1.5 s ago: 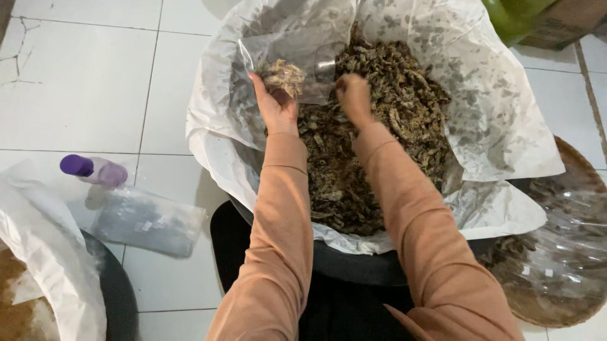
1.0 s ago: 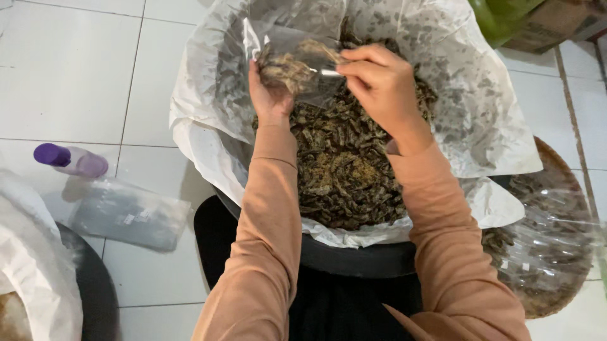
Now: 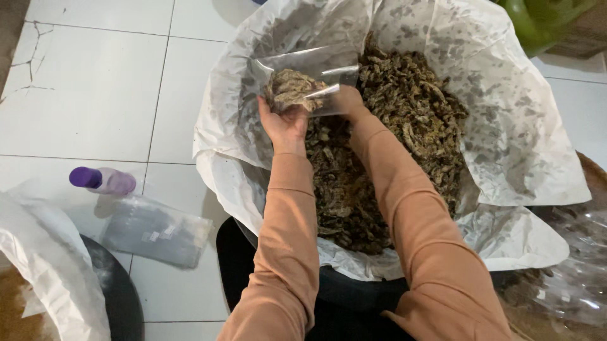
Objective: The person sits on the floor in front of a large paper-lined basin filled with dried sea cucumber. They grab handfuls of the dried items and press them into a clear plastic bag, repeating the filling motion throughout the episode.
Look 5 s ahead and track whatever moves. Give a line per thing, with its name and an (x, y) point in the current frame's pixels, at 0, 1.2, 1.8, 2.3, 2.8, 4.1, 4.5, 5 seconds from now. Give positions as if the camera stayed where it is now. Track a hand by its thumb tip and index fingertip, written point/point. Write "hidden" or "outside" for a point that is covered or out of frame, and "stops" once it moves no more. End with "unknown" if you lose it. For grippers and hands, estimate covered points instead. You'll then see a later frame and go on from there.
clear plastic bag: (303, 83) (330, 78) (319, 77) (317, 72) (309, 75) (323, 72) (331, 73) (347, 84)
handful of dried sea cucumber: hidden (395, 46) (365, 63) (348, 55) (339, 61) hidden hidden hidden
left hand: (257, 94)/(274, 78) (278, 93)/(296, 80) (270, 99)/(295, 84) (276, 90)/(300, 73) (267, 88)/(289, 73) (273, 78)/(307, 68) (281, 81)/(309, 72) (311, 73)/(337, 71)
right hand: (333, 102)/(331, 96) (384, 58)/(379, 36) (372, 73)/(369, 56) (357, 60)/(360, 36) (369, 74)/(358, 60) (380, 101)/(374, 90) (415, 79)/(411, 73) (373, 106)/(363, 79)

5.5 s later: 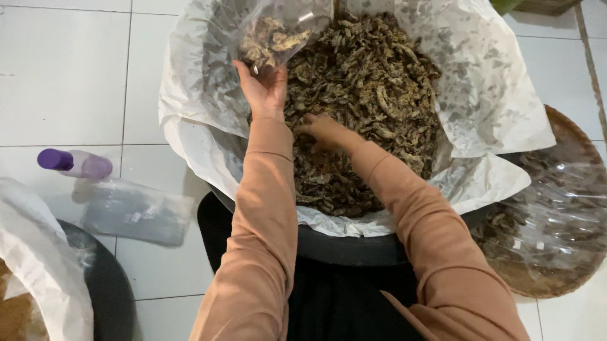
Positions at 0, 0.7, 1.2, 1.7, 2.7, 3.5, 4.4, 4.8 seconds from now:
clear plastic bag: (278, 36) (312, 44) (438, 92) (517, 166) hidden hidden hidden hidden
clear plastic bag: hidden hidden hidden hidden (132, 194) (330, 35) (341, 53) (405, 75)
left hand: (227, 52)/(248, 35) (285, 41)/(310, 32) (398, 112)/(395, 108) unknown
right hand: (312, 151)/(287, 127) (345, 40)/(344, 23) (447, 144)/(476, 101) (517, 145)/(532, 131) (575, 102)/(573, 96) (345, 98)/(337, 75) (355, 84)/(355, 51) (395, 70)/(415, 36)

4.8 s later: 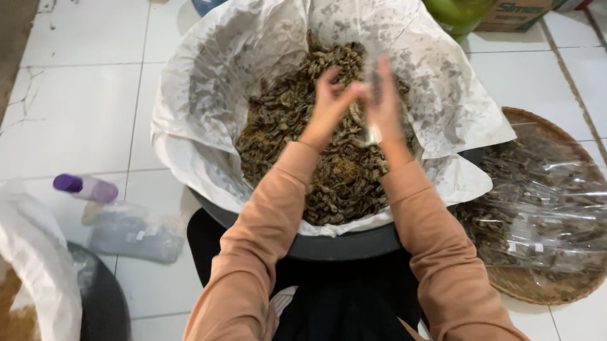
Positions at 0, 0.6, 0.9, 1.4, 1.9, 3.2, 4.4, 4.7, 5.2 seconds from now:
clear plastic bag: (374, 93) (264, 87) (283, 102) (283, 98) (298, 97) (293, 95) (277, 96) (280, 98) (286, 94)
handful of dried sea cucumber: hidden hidden hidden (348, 64) (341, 51) (309, 62) hidden hidden hidden
handful of dried sea cucumber: hidden hidden hidden hidden hidden hidden (337, 73) (316, 62) (319, 60)
left hand: (363, 99)/(340, 71) (219, 96)/(240, 98) (236, 110)/(257, 108) (243, 108)/(259, 110) (251, 105)/(279, 121) (245, 109)/(275, 87) (230, 115)/(250, 95) (234, 116)/(255, 98) (235, 113)/(260, 89)
right hand: (363, 88)/(378, 59) (318, 100)/(337, 60) (322, 80)/(325, 45) (339, 70)/(341, 58) (341, 64)/(341, 42) (310, 73)/(300, 45) (331, 86)/(328, 71) (323, 70)/(316, 50) (315, 69)/(307, 52)

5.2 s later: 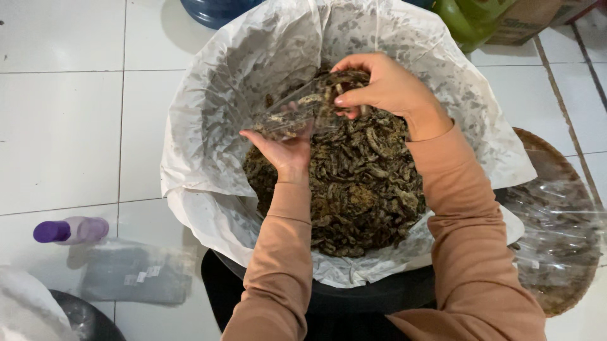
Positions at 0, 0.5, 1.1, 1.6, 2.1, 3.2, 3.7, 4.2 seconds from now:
clear plastic bag: (294, 114) (285, 103) (285, 98) (292, 110) (309, 110) (286, 116) (283, 111) (290, 113)
handful of dried sea cucumber: (343, 90) (316, 92) hidden hidden hidden hidden hidden hidden
left hand: (239, 135)/(265, 105) (273, 120)/(282, 114) (245, 110)/(261, 92) (256, 109)/(264, 106) (275, 106)/(290, 95) (246, 117)/(259, 103) (249, 115)/(263, 99) (249, 113)/(262, 101)
right hand: (338, 100)/(329, 80) (323, 98)/(323, 85) (327, 123)/(320, 119) (381, 108)/(348, 101) (331, 112)/(334, 107) (356, 90)/(357, 86) (329, 65)/(323, 53) (351, 75)/(355, 64)

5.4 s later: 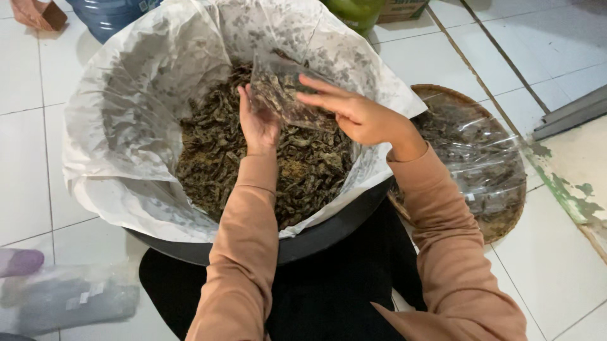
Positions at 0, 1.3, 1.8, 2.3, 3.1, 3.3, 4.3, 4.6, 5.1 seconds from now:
clear plastic bag: (289, 93) (282, 104) (429, 94) (419, 142) hidden hidden hidden hidden hidden
clear plastic bag: hidden hidden hidden hidden (83, 286) (84, 281) (285, 108) (276, 125) (201, 103)
left hand: (239, 86)/(254, 76) (247, 104)/(261, 92) (336, 110)/(330, 97) (88, 249)/(53, 255) (132, 277)/(128, 274) (129, 273)/(121, 281) (257, 103)/(255, 79) (244, 101)/(243, 113) (210, 98)/(212, 107)
right hand: (339, 114)/(298, 97) (297, 99)/(292, 90) (424, 137)/(442, 97) (404, 130)/(406, 118) (331, 84)/(326, 77) (275, 84)/(270, 78) (298, 59)/(297, 48) (291, 68)/(296, 52) (247, 118)/(236, 109)

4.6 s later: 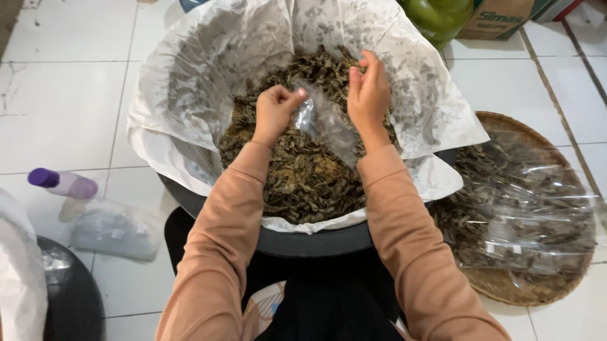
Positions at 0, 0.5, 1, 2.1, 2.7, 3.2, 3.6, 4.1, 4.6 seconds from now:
clear plastic bag: (322, 121) (258, 85) (277, 66) (252, 102) (278, 110) (278, 106) (289, 99) (281, 96) (279, 102)
handful of dried sea cucumber: hidden hidden hidden hidden (314, 74) (316, 74) (331, 18) (303, 65) hidden
left hand: (298, 91)/(295, 103) (267, 82)/(267, 90) (289, 95)/(285, 64) (217, 84)/(212, 88) (231, 113)/(245, 111) (234, 114)/(251, 113) (246, 108)/(268, 106) (247, 105)/(268, 98) (249, 105)/(270, 94)
right hand: (352, 68)/(360, 52) (296, 108)/(288, 97) (308, 103)/(302, 81) (304, 102)/(300, 91) (314, 89)/(314, 62) (321, 84)/(314, 66) (327, 34)/(330, 9) (299, 94)/(295, 53) (295, 87)/(292, 75)

